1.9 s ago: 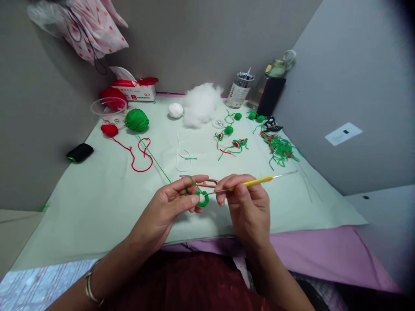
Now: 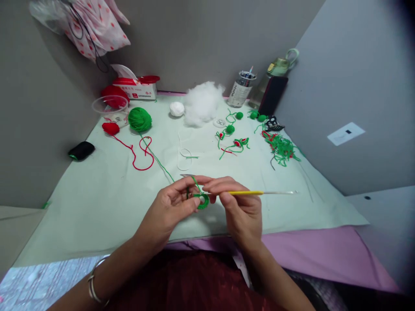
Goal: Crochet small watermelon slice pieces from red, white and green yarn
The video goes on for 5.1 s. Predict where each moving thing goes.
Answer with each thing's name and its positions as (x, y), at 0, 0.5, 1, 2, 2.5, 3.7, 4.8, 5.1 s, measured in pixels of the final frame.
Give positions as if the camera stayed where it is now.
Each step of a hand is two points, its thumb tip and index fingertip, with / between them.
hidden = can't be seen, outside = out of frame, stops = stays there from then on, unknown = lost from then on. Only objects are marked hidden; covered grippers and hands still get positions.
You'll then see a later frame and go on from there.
yellow-handled crochet hook: (245, 193) (248, 195) (250, 190) (240, 184) (236, 246) (226, 251) (258, 186) (249, 197)
small green crochet ring: (203, 201) (197, 192) (202, 196) (205, 199) (203, 195) stops
left hand: (206, 197)/(210, 180) (205, 191)/(206, 176) (205, 190)/(208, 175) (206, 191)/(206, 177) (206, 191)/(200, 169) (209, 195)/(203, 167) (208, 190)/(207, 174) (206, 189)/(207, 174)
right hand: (221, 192)/(211, 192) (223, 191)/(212, 192) (227, 187)/(219, 188) (223, 188)/(217, 189) (211, 208)/(199, 206) (207, 211)/(193, 207) (234, 184)/(226, 186) (221, 192)/(214, 192)

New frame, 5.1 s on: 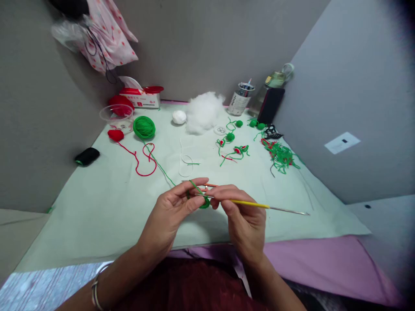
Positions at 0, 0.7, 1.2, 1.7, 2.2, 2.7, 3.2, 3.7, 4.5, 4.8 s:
yellow-handled crochet hook: (248, 204) (259, 203) (256, 230) (254, 225) (250, 226) (248, 226) (249, 208) (245, 190) (235, 228) (251, 193)
small green crochet ring: (204, 202) (205, 204) (202, 204) (202, 204) (201, 201) (203, 201) (205, 205) (205, 207) (202, 197) (199, 193)
left hand: (207, 196)/(208, 181) (207, 200)/(206, 184) (206, 199)/(204, 182) (206, 200)/(205, 184) (207, 200)/(205, 180) (206, 197)/(207, 180) (213, 200)/(209, 176) (211, 207)/(213, 185) (212, 194)/(208, 174) (206, 190)/(203, 171)
right hand: (221, 199)/(215, 199) (234, 200)/(224, 201) (223, 215)/(212, 211) (219, 213)/(208, 210) (217, 211)/(206, 208) (219, 210)/(211, 203) (222, 201)/(212, 201) (237, 188)/(232, 192) (211, 205)/(205, 196) (230, 191)/(219, 190)

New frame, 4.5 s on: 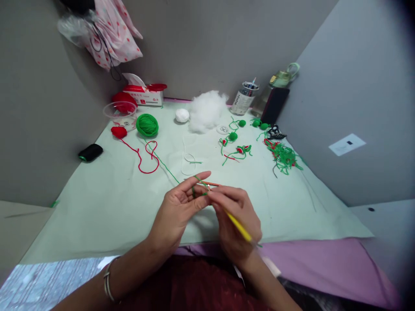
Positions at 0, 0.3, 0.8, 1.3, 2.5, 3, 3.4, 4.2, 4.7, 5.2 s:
yellow-handled crochet hook: (239, 226) (255, 192) (242, 207) (257, 190) (196, 211) (195, 210) (195, 204) (210, 156) (211, 148) (214, 147)
small green crochet ring: (206, 195) (202, 192) (204, 192) (201, 193) (180, 193) (178, 188) (182, 180) (192, 163) (189, 163) (189, 167)
red thread snips: (210, 185) (210, 185) (210, 185) (210, 185) (197, 185) (205, 170) (203, 157) (199, 163) stops
left hand: (216, 193)/(211, 172) (210, 189)/(206, 169) (214, 190)/(205, 163) (208, 191)/(210, 171) (188, 180)/(188, 165) (189, 178)/(189, 157) (194, 170)/(194, 151) (198, 158)/(197, 155) (198, 162)/(196, 167) (196, 167)/(192, 170)
right hand: (214, 204)/(209, 194) (233, 190)/(223, 189) (219, 192)/(213, 186) (241, 187)/(230, 190) (201, 191)/(197, 185) (207, 174)/(204, 170) (205, 159)/(203, 157) (196, 156)/(199, 162) (199, 149)/(203, 161) (202, 149)/(204, 164)

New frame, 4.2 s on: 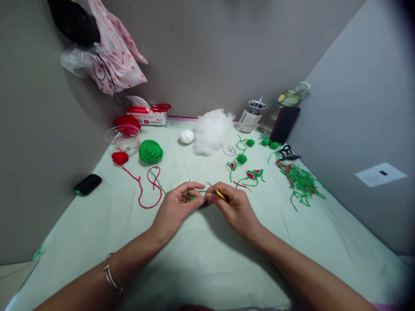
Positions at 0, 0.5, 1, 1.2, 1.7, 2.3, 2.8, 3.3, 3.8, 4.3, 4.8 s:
yellow-handled crochet hook: (221, 195) (225, 189) (227, 185) (231, 174) stops
small green crochet ring: (200, 201) (196, 204) (197, 208) (193, 199) (185, 190) (192, 199) (194, 201) (199, 209) (200, 209) (202, 213) (203, 201)
red thread snips: (209, 201) (209, 201) (209, 201) (209, 201) (207, 191) (203, 192) (213, 196) (205, 202) (206, 205) (215, 203) (232, 186)
left hand: (208, 197)/(205, 189) (208, 204)/(206, 209) (205, 209)/(201, 212) (200, 191)/(197, 198) (190, 181)/(188, 185) (197, 190)/(195, 193) (199, 193)/(197, 197) (204, 201)/(201, 205) (205, 202)/(201, 206) (211, 206)/(206, 200) (206, 201)/(201, 196)
right hand: (206, 194)/(208, 202) (209, 190)/(214, 203) (212, 187)/(214, 203) (225, 175)/(222, 171) (216, 191)/(207, 191) (206, 196)/(204, 199) (215, 201)/(215, 205) (209, 204)/(209, 212) (210, 204)/(211, 213) (204, 210)/(209, 207) (218, 188)/(224, 194)

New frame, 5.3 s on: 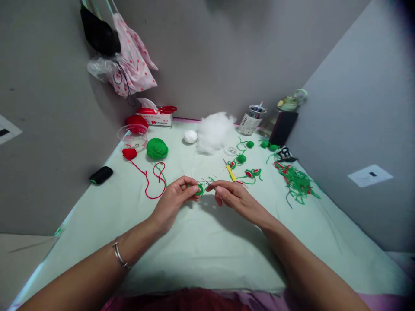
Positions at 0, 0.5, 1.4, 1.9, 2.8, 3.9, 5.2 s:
right hand: (213, 187)/(211, 199) (218, 180)/(210, 190) (207, 190)/(209, 198) (208, 189)/(212, 199) (209, 189)/(212, 199) (207, 194)/(206, 200) (210, 191)/(210, 197)

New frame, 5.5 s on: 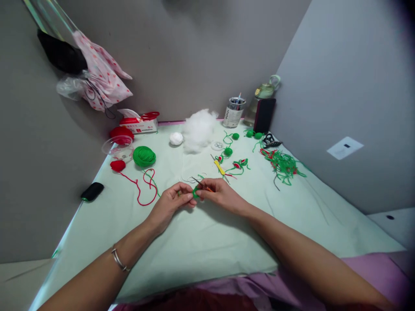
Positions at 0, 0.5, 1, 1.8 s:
small green crochet ring: (196, 194) (203, 171) stops
red thread snips: (200, 184) (212, 170) (196, 211) (196, 211)
left hand: (196, 194)/(191, 192) (168, 172)/(184, 178) (172, 182)/(195, 178) (197, 202)/(201, 200)
right hand: (195, 193)/(200, 199) (205, 174)/(204, 171) (187, 203)/(187, 201) (223, 177)/(222, 180)

